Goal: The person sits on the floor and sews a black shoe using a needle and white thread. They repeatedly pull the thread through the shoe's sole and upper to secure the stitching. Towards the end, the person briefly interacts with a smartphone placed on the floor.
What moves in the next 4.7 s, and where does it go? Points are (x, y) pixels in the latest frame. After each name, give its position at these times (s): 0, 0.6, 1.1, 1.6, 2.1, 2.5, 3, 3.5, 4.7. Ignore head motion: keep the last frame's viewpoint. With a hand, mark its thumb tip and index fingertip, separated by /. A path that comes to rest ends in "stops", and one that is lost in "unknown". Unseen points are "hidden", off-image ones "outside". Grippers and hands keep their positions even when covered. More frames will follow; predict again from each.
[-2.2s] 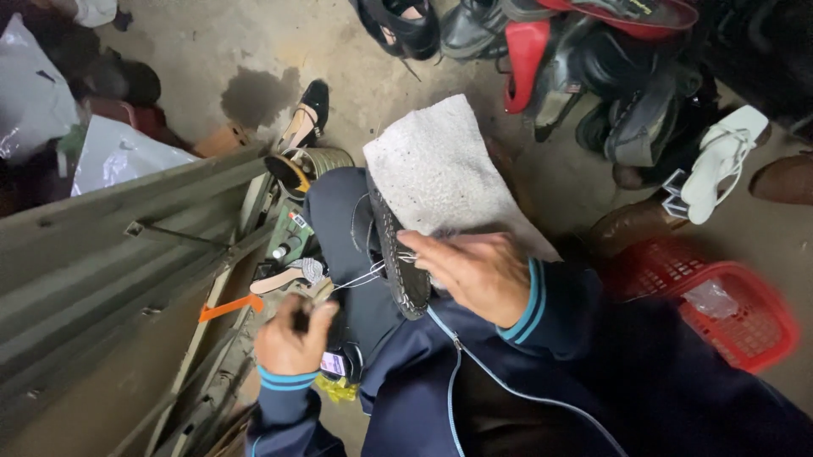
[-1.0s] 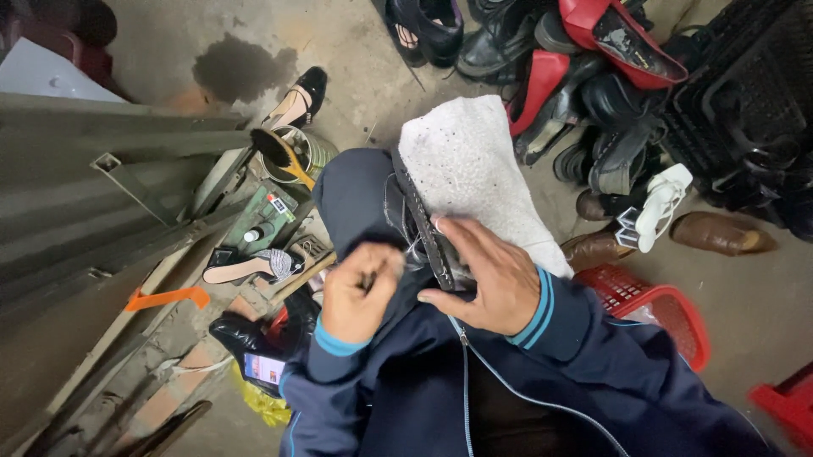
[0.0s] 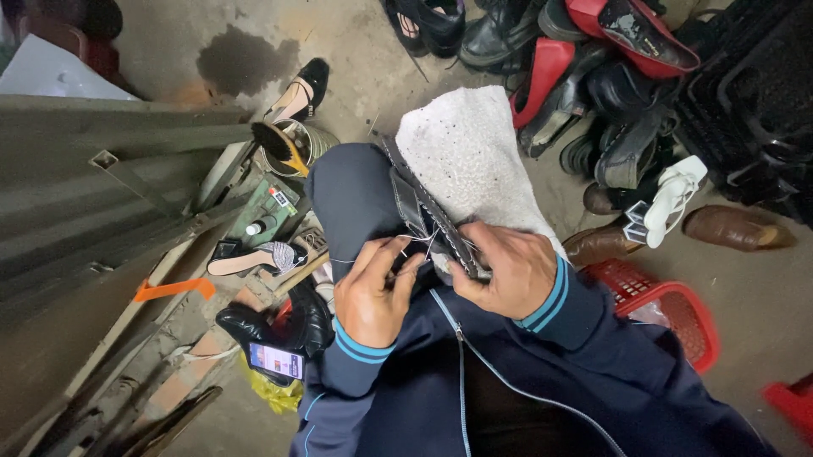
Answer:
black sandal with white stitching: (427, 213) (424, 215) (424, 210) (424, 207) (424, 210) (417, 222) (417, 222) (423, 218) (448, 203)
white thread: (419, 241) (419, 256) (419, 248) (423, 238) (353, 266) (398, 257) (373, 264) (448, 243) (436, 234)
stitching awl needle: (374, 320) (378, 308) (392, 275) (408, 270) hidden hidden hidden (412, 287) (413, 227)
left hand: (419, 256)/(408, 245) (411, 280)/(401, 306) (410, 255)/(400, 274) (411, 242)/(405, 241) (228, 310)/(241, 335) (164, 368)/(166, 374) (388, 269)/(378, 249) (409, 268)/(426, 257) (398, 262)/(404, 236)
right hand: (449, 265)/(461, 239) (441, 272)/(457, 242) (443, 268)/(479, 264) (443, 265)/(480, 262) (432, 285)/(481, 263) (581, 166)/(597, 185) (445, 244)/(451, 234) (513, 205)/(517, 242) (515, 242)/(485, 231)

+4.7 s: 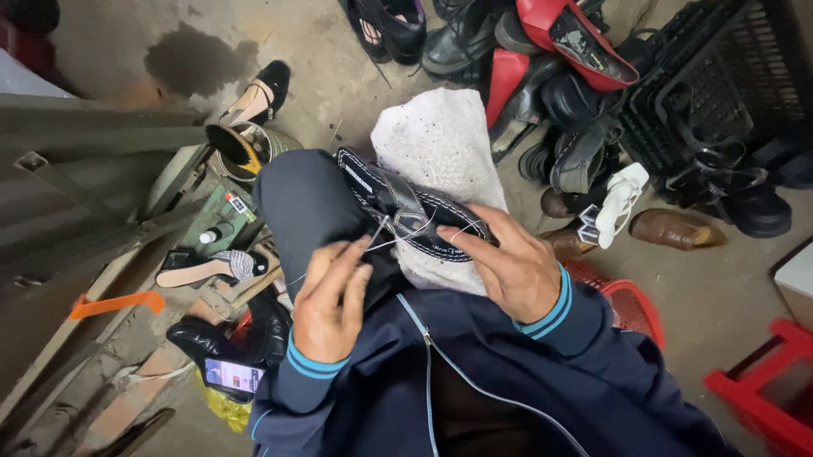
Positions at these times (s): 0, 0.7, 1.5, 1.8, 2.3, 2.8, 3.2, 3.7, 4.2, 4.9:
black sandal with white stitching: (413, 207) (412, 207) (409, 205) (399, 206) (374, 197) (382, 199) (379, 214) (389, 209) (390, 215) (376, 221)
white thread: (400, 236) (389, 242) (434, 211) (434, 211) (434, 211) (434, 211) (434, 211) (410, 222) (357, 249) (353, 255)
stitching awl needle: (379, 231) (425, 231) (419, 229) (412, 227) (376, 230) (363, 237) (353, 242) (360, 242) (315, 267) (314, 275)
left hand: (364, 266)/(369, 240) (407, 264)/(424, 243) (387, 268)/(413, 242) (376, 260)/(409, 238) (343, 255)/(374, 237) (363, 245)/(391, 232) (343, 244)/(352, 247) (368, 252)/(359, 245) (349, 271)/(312, 269) (321, 275)/(321, 290)
right hand: (478, 244)/(450, 234) (475, 243)/(444, 234) (437, 249)/(454, 239) (423, 254)/(436, 237) (388, 256)/(403, 229) (387, 269)/(407, 230) (423, 215)/(421, 202) (416, 236)/(398, 231) (420, 240)/(400, 206) (461, 302)/(473, 305)

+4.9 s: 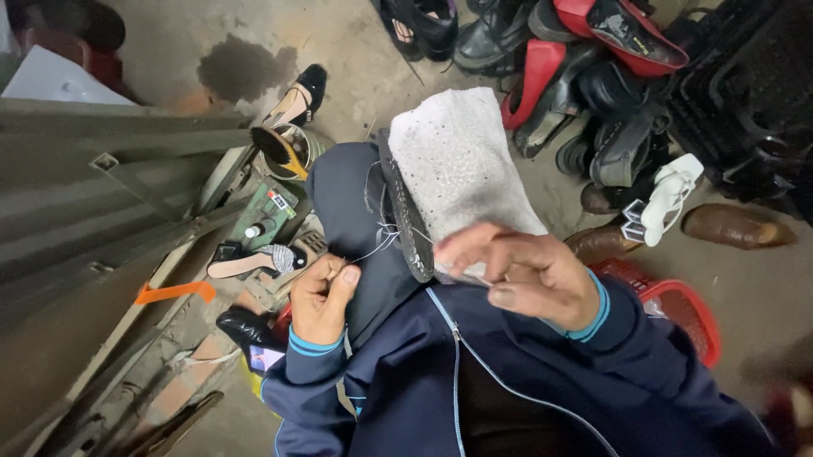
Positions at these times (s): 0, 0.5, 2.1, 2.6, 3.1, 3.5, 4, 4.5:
black sandal with white stitching: (401, 211) (403, 211) (407, 201) (401, 206) (401, 206) (414, 201) (415, 198) (424, 196)
white thread: (379, 244) (400, 248) (356, 241) (421, 228) (401, 229) (455, 223) (349, 255) (427, 231)
stitching awl needle: (346, 265) (375, 288) hidden (364, 267) (367, 280) (403, 278) (409, 276) (400, 266)
left hand: (352, 266)/(352, 281) (402, 273)/(403, 279) (198, 342)/(192, 333) (388, 251)/(395, 238) (386, 256)/(400, 239) (413, 254)/(422, 239) (421, 252)/(431, 235) (415, 250)/(419, 227)
right hand: (484, 290)/(497, 294) (416, 281)/(430, 231) (429, 267)/(446, 234) (462, 247)/(477, 223) (443, 226)/(443, 199) (504, 210)/(499, 248) (444, 278)/(457, 223) (465, 243)/(492, 242)

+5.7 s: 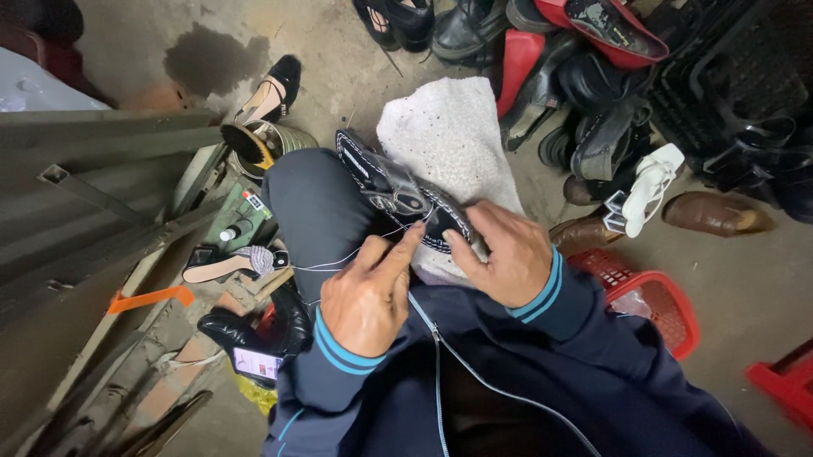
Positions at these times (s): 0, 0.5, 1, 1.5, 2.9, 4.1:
black sandal with white stitching: (406, 196) (394, 195) (378, 207) (374, 220) (372, 226) (374, 213)
white thread: (337, 263) (337, 263) (337, 263) (385, 243) (357, 255) (370, 226)
stitching awl needle: (426, 220) (410, 223) (375, 239) (342, 253) (321, 282) hidden
left hand: (400, 260)/(424, 232) (370, 255)/(406, 235) (355, 244)/(374, 230) (348, 250)/(351, 246) (343, 271)/(338, 282) (357, 239)/(361, 229)
right hand: (450, 232)/(468, 235) (421, 249)/(435, 237) (389, 258)/(406, 234) (404, 251)/(404, 247) (421, 277)/(410, 279) (408, 265)/(428, 257)

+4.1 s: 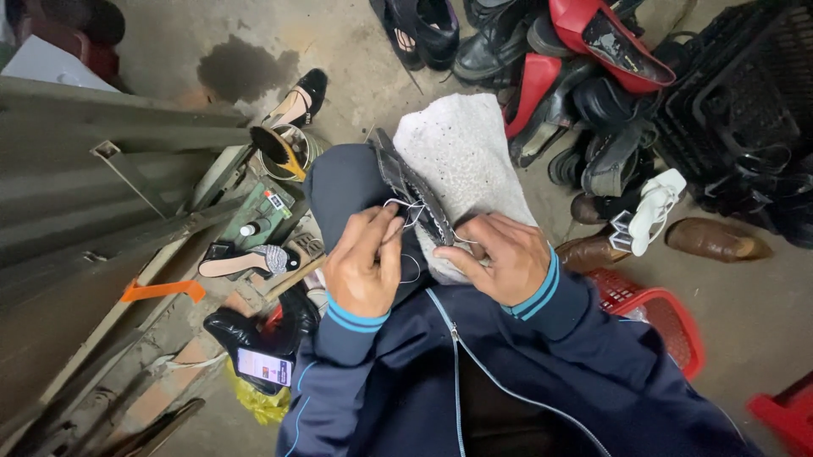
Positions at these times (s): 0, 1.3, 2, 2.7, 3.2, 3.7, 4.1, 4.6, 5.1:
black sandal with white stitching: (414, 193) (422, 186) (426, 178) (428, 174) (429, 179) (429, 179) (428, 178) (422, 182) (402, 192)
white thread: (406, 209) (403, 205) (526, 174) (493, 216) (440, 194) (375, 223) (375, 223) (393, 215) (411, 207)
stitching awl needle: hidden hidden (466, 251) (463, 245) (458, 219) (453, 192) (455, 192) (440, 194) (384, 216)
left hand: (396, 219)/(399, 211) (375, 227)/(362, 203) (437, 233)/(457, 202) (441, 228)/(460, 198) (425, 227)/(432, 195) (440, 230)/(452, 199) (439, 229)/(454, 200) (407, 221)/(437, 208) (377, 224)/(394, 213)
right hand: (439, 248)/(459, 243) (471, 224)/(488, 229) (641, 145)/(625, 161) (473, 223)/(486, 216) (480, 204)/(500, 216) (483, 204)/(499, 215) (480, 205)/(498, 212) (446, 217)/(469, 224) (446, 221)/(455, 201)

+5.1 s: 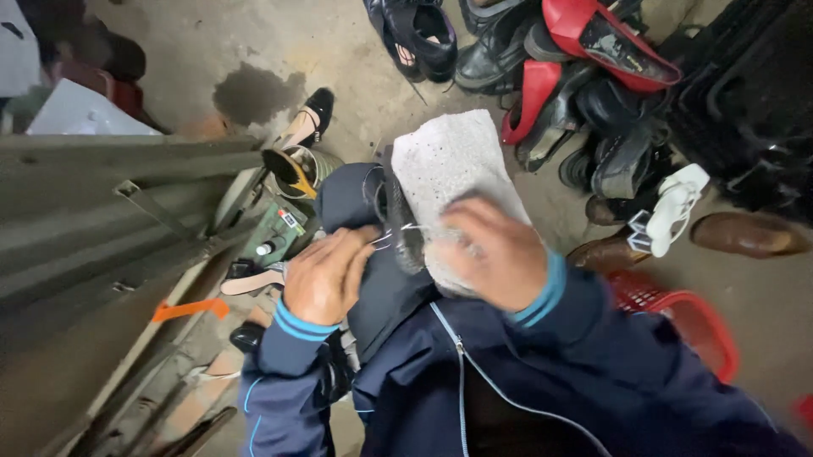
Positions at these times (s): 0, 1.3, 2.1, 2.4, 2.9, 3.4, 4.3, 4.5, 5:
black sandal with white stitching: (396, 213) (399, 219) (398, 217) (398, 217) (401, 216) (416, 208) (423, 204) stops
white thread: (404, 230) (415, 243) (379, 258) (391, 253) (398, 267) (404, 230) (353, 271) (379, 251) (361, 257)
stitching awl needle: (379, 239) (381, 254) (342, 285) (370, 281) (390, 316) hidden hidden hidden hidden
left hand: (373, 248)/(389, 235) (393, 262)/(383, 256) (363, 276)/(366, 286) (393, 269)/(385, 263) (409, 285)/(406, 308) (404, 244)/(399, 242) (188, 361)/(203, 375) (224, 319)/(244, 335) (201, 329)/(219, 344)
right hand: (439, 241)/(447, 220) (434, 245)/(409, 217) (484, 312)/(473, 321) (415, 291)/(418, 235) (414, 278)/(420, 245) (440, 260)/(449, 245) (468, 244)/(476, 236) (471, 241)/(483, 235) (472, 235)/(483, 231)

